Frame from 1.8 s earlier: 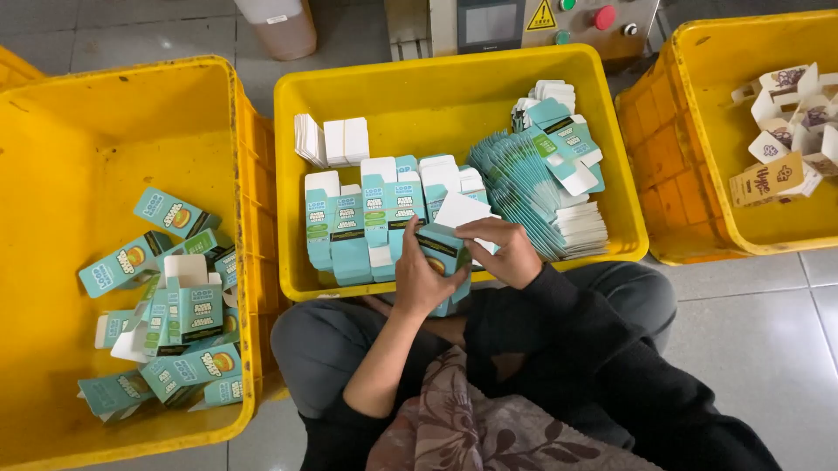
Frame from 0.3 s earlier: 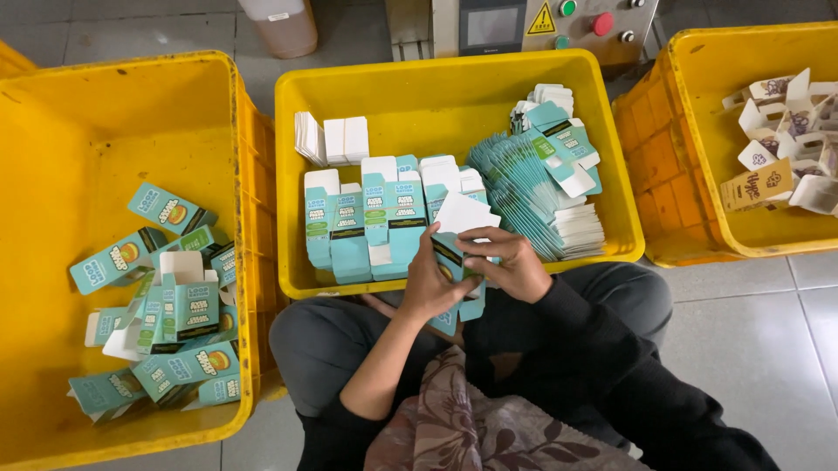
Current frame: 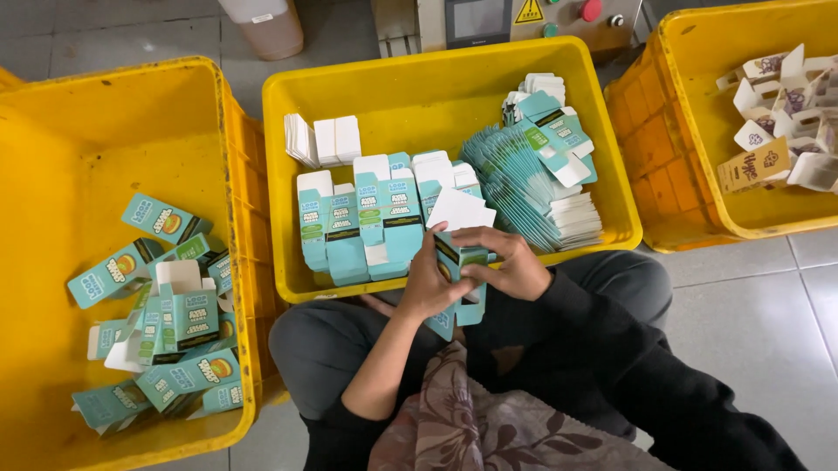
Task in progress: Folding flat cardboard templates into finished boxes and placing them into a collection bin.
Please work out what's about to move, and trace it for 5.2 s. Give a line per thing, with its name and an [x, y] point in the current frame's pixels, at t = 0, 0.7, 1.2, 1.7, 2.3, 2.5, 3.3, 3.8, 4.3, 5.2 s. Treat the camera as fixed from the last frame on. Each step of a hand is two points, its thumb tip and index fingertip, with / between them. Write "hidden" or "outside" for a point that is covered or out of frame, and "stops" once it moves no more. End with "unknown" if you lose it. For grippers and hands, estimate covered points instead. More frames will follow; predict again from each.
teal cardboard box: [458, 275] [473, 275] [477, 271] [469, 282] [477, 310] [480, 314] [472, 328] [447, 271] [439, 271] [454, 265]
left hand: [477, 276]/[444, 221] [499, 294]/[467, 245] [499, 297]/[467, 237] [490, 278]/[454, 235] [488, 298]/[477, 262] [490, 302]/[480, 265] [509, 313]/[476, 265] [420, 230]/[452, 234] [404, 249]/[446, 253] [424, 242]/[424, 231]
right hand: [464, 270]/[453, 242] [471, 283]/[462, 266] [473, 288]/[468, 231] [488, 258]/[477, 224] [471, 277]/[462, 264] [472, 281]/[462, 270] [483, 282]/[476, 282] [500, 242]/[491, 229] [494, 261]/[489, 240] [456, 325]/[437, 271]

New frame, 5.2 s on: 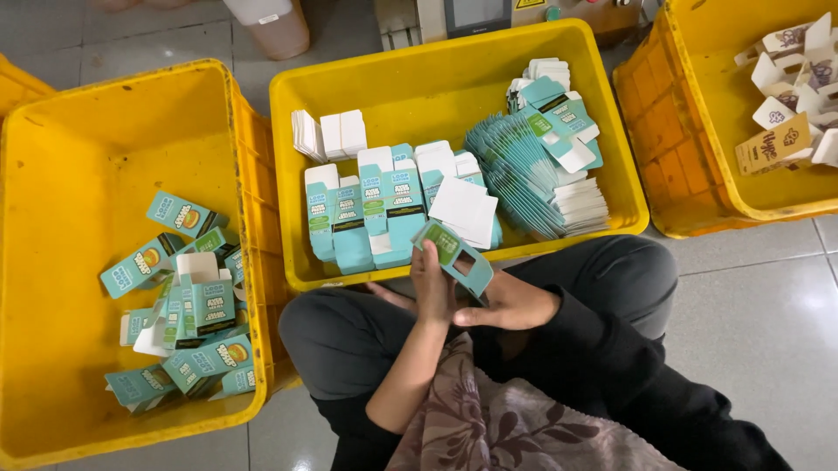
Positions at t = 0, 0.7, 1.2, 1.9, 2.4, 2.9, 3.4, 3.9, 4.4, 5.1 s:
teal cardboard box: [453, 259] [493, 294] [492, 298] [459, 297] [344, 227] [353, 230] [390, 235] [391, 236] [388, 243] [387, 252]
white card insert: [460, 204] [460, 204] [460, 204] [460, 204] [454, 204] [458, 203] [429, 217] [405, 237] hidden hidden
left hand: [425, 237]/[426, 226] [437, 262]/[455, 238] [437, 267]/[438, 257] [421, 262]/[435, 243] [340, 218]/[371, 215] [341, 228]/[373, 225] [359, 217]/[391, 221] [360, 213]/[388, 214] [365, 215]/[388, 215] [369, 218]/[390, 206]
right hand: [452, 317]/[435, 265] [520, 279]/[485, 278] [512, 279]/[488, 277] [479, 249]/[438, 267] [463, 217]/[463, 184] [460, 225]/[468, 190] [435, 231]/[420, 203] [405, 245]/[397, 230] [387, 260]/[397, 241] [394, 241]/[406, 250]

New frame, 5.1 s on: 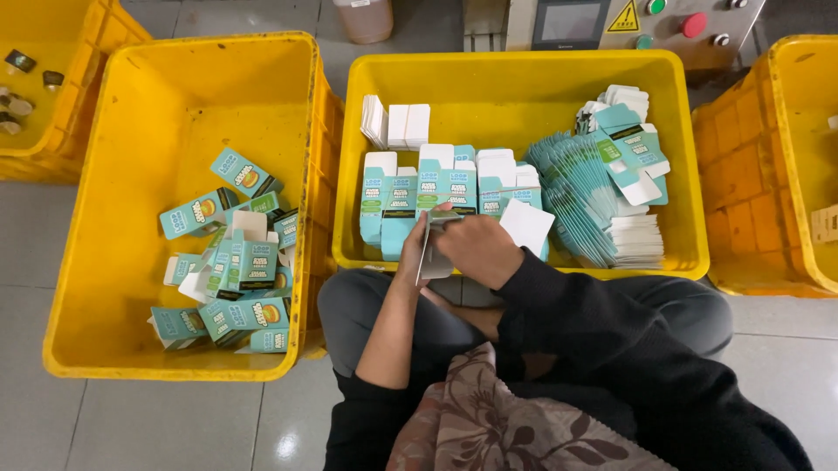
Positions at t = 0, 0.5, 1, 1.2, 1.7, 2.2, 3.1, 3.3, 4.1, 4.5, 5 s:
teal cardboard box: [433, 246] [433, 247] [433, 247] [433, 247] [429, 248] [434, 246] [260, 215] [194, 280] [210, 304] stops
left hand: [423, 209]/[444, 201] [428, 212]/[450, 208] [429, 211]/[452, 207] [422, 211]/[445, 206] [421, 210]/[443, 204] [418, 213]/[439, 206] [240, 248]/[256, 235] [204, 295]/[236, 275] [494, 241]/[491, 231] [465, 206]/[433, 179] [459, 199]/[439, 181]
right hand: [449, 235]/[458, 246] [453, 240]/[433, 240] [453, 242]/[444, 251] [447, 246]/[442, 257] [442, 246]/[432, 255] [444, 244]/[435, 232] [599, 228]/[591, 216] [641, 207]/[637, 195] [528, 231]/[544, 213] [530, 227]/[542, 203] [603, 182]/[602, 180]

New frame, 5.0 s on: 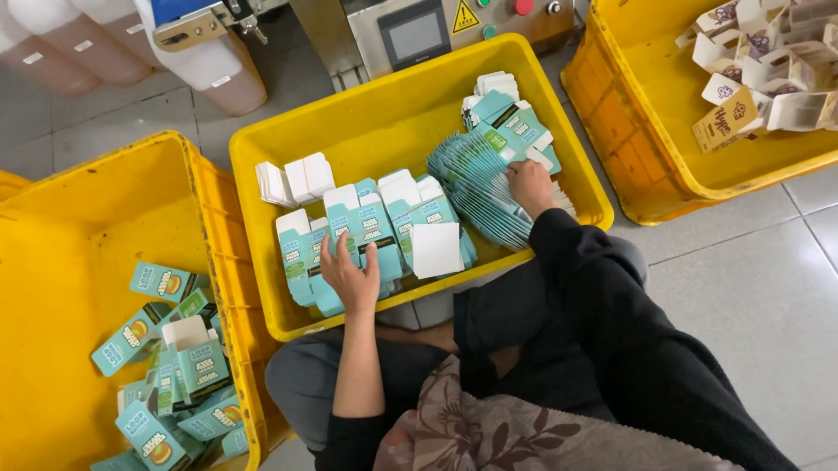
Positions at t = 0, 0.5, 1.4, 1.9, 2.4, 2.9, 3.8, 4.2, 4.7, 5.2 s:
teal cardboard box: hidden [491, 176] [415, 264] [404, 251] [427, 277] [428, 265] [422, 256] [427, 258] stops
left hand: [372, 241]/[348, 231] [365, 241]/[347, 230] [404, 300]/[436, 225] [418, 250]/[408, 263] [426, 288]/[407, 258] [433, 267]/[382, 229] [455, 269]/[389, 223] [453, 273]/[396, 221] [451, 278]/[396, 223] [452, 282]/[399, 220]
right hand: [509, 171]/[508, 169] [495, 182]/[493, 184] [458, 263]/[455, 272] [441, 294]/[448, 239] [457, 316]/[441, 278] [444, 262]/[434, 214] [430, 236]/[424, 204] [440, 222]/[431, 215] [439, 226]/[434, 218] [440, 232]/[435, 227]

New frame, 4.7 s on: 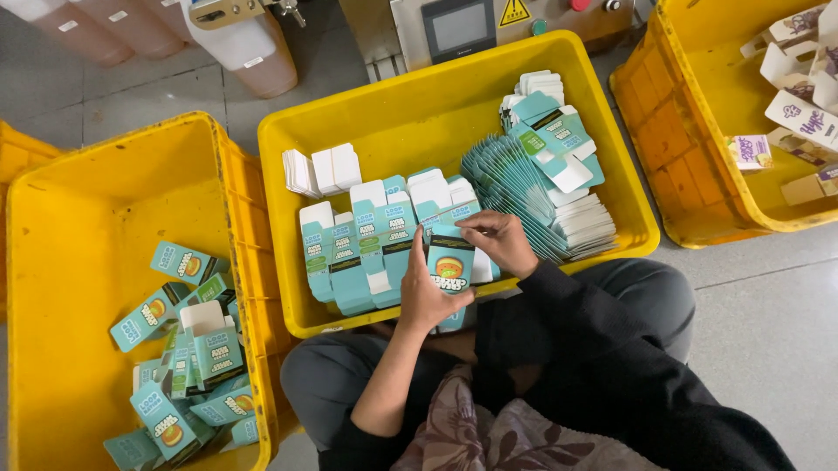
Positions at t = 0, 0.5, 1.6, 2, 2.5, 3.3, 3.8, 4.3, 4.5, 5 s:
teal cardboard box: [449, 268] [452, 270] [443, 273] [422, 261] [378, 244] [362, 246] stops
white card insert: hidden hidden hidden [463, 257] [463, 257] [468, 226] [450, 242] [447, 240] [446, 240] [445, 252]
left hand: [474, 287]/[421, 225] [474, 291]/[425, 223] [469, 284]/[420, 221] [445, 270]/[395, 217] [354, 231]/[357, 219] [334, 235]/[356, 235] [331, 235]/[355, 234] [335, 234]/[359, 237] stops
right hand: [465, 232]/[459, 223] [465, 238]/[461, 233] [438, 258]/[432, 222] [450, 237]/[442, 205] [472, 217]/[469, 190] [488, 216]/[492, 208] [458, 243]/[462, 245] [461, 250]/[450, 223] [460, 250]/[444, 218] [454, 248]/[446, 241]

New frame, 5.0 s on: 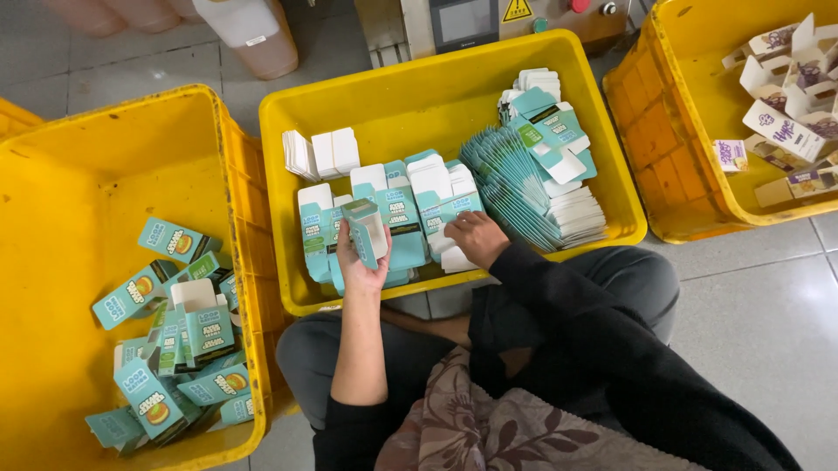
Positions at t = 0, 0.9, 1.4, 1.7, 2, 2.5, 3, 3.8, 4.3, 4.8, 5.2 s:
teal cardboard box: [365, 230] [386, 227] [381, 228] [387, 225] [388, 230] [392, 231] [386, 228] [289, 231] [152, 361] [149, 379] [149, 379]
white card insert: [444, 241] [391, 225] hidden hidden hidden hidden hidden hidden hidden hidden hidden
flat teal box template: [549, 150] [549, 150] [549, 150] [549, 150] [549, 150] [549, 150] [549, 150] [549, 150] [549, 150] [537, 146] [532, 135]
left hand: [339, 218]/[363, 219] [362, 225]/[385, 224] [364, 223]/[383, 224] [371, 224]/[390, 225] [374, 222]/[393, 226] [377, 217]/[396, 226] [372, 212]/[394, 222] [264, 240]/[283, 237] [144, 374]/[134, 396] [374, 230]/[342, 220] [363, 230]/[343, 223]
right hand: [452, 238]/[445, 231] [405, 223]/[381, 233] [399, 228]/[375, 230] [400, 235]/[383, 235] [409, 246]/[397, 245] [415, 269]/[392, 246] [410, 232]/[397, 234] [485, 222]/[470, 214] [569, 188]/[566, 182] [534, 169]/[529, 168] [549, 158]/[550, 162]

